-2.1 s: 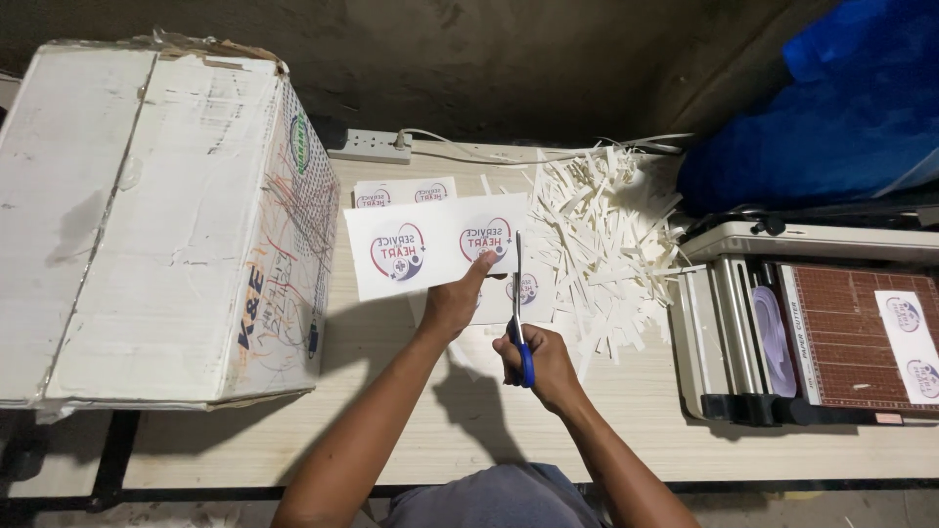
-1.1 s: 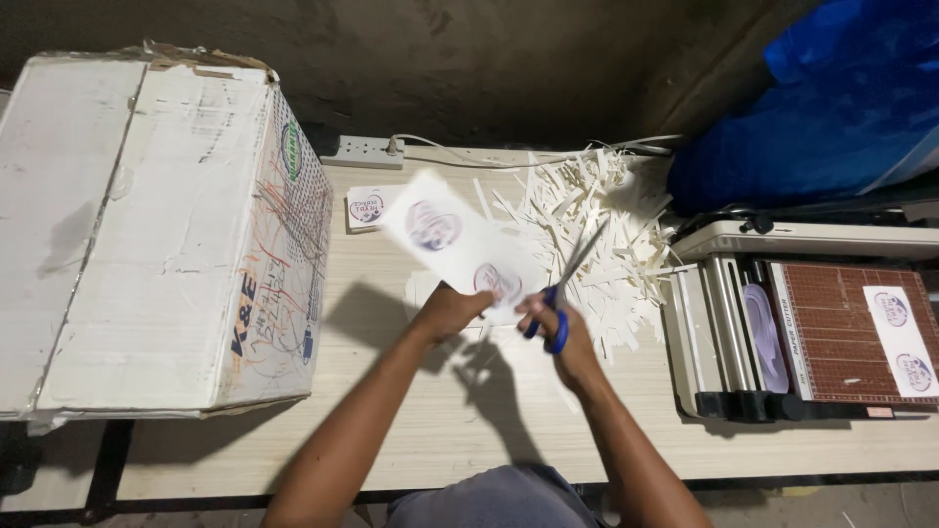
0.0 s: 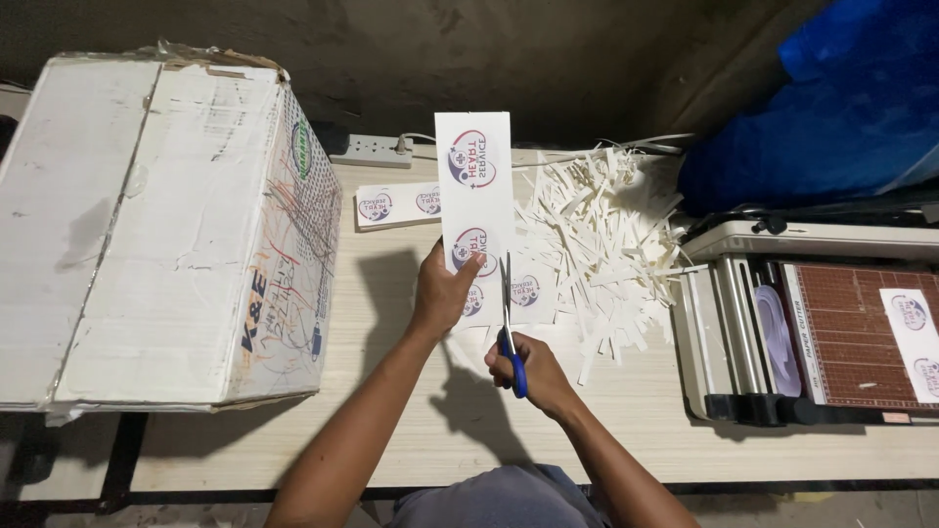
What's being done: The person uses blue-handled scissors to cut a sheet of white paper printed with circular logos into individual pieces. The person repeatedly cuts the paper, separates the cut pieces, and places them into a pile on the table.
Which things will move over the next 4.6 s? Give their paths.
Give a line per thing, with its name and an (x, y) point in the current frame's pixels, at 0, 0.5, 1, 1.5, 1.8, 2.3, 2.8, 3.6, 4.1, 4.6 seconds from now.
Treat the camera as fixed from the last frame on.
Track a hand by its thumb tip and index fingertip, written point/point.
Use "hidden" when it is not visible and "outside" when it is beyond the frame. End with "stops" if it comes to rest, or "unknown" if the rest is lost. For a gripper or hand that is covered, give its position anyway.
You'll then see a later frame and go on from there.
blue-handled scissors: (508, 329) (509, 324) (511, 315) (515, 305) (517, 303) (527, 294) (529, 290) (542, 274) (548, 267) (587, 260)
white paper sheet with two circular logos: (475, 199) (479, 200) (483, 203) (489, 214) (492, 213) (500, 229) (505, 229) (514, 241) (519, 253) (526, 292)
left hand: (484, 256)/(476, 243) (487, 256)/(479, 240) (491, 259)/(482, 240) (495, 269)/(488, 254) (496, 270)/(488, 256) (503, 286)/(498, 270) (505, 285)/(501, 269) (513, 298)/(512, 284) (519, 308)/(518, 291) (507, 334)/(509, 315)
right hand: (486, 355)/(493, 362) (487, 349)/(496, 360) (488, 340)/(499, 353) (491, 330)/(500, 342) (493, 329)/(504, 344) (501, 314)/(506, 326) (503, 310)/(507, 323) (514, 291)/(511, 299) (520, 285)/(515, 290) (561, 267)/(557, 275)

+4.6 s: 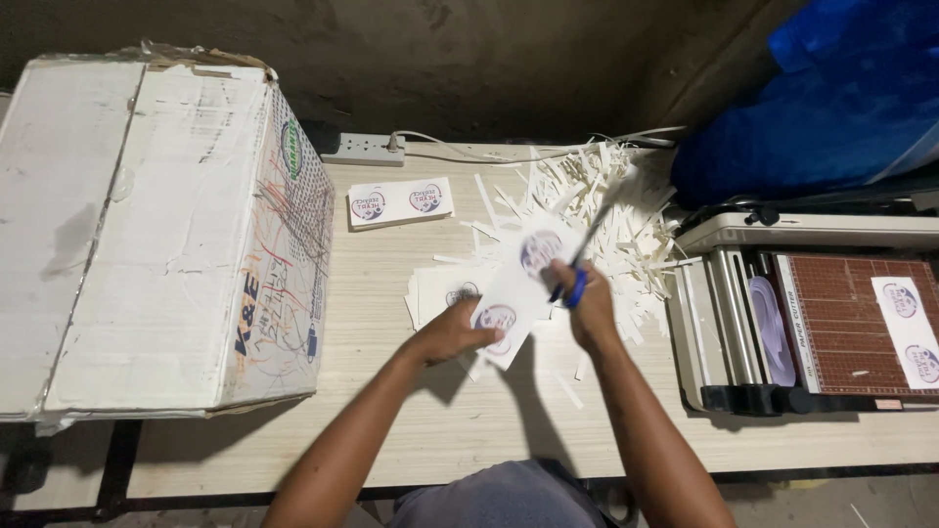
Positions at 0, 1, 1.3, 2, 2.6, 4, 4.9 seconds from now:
blue-handled scissors: (580, 255) (525, 302) (501, 344) (503, 333) (519, 317) (515, 325) (507, 333)
white paper sheet with two circular logos: (519, 289) (433, 281) (426, 267) (434, 269) (454, 278) (464, 231) (471, 218)
left hand: (501, 331)/(503, 312) (484, 293)/(482, 286) (476, 275)/(473, 280) (483, 275)/(482, 278) (501, 291)/(496, 287) (475, 269)/(467, 254) (482, 269)/(476, 253)
right hand: (555, 263)/(550, 271) (504, 322)/(507, 330) (481, 371)/(489, 377) (482, 358)/(493, 370) (496, 343)/(505, 353) (496, 352)/(498, 356) (485, 358)/(496, 369)

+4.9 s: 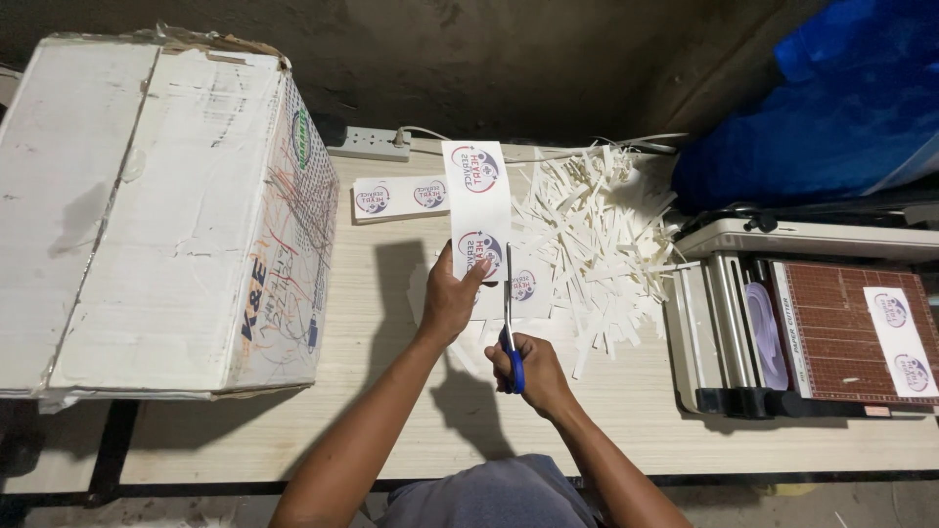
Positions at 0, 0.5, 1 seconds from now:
blue-handled scissors: (509, 326) (518, 310) (520, 309)
white paper sheet with two circular logos: (478, 210) (492, 224) (495, 227)
left hand: (487, 260)/(481, 244) (498, 276)/(493, 259) (501, 279)/(498, 259)
right hand: (486, 349)/(497, 360) (494, 332)/(502, 344) (496, 333)/(505, 348)

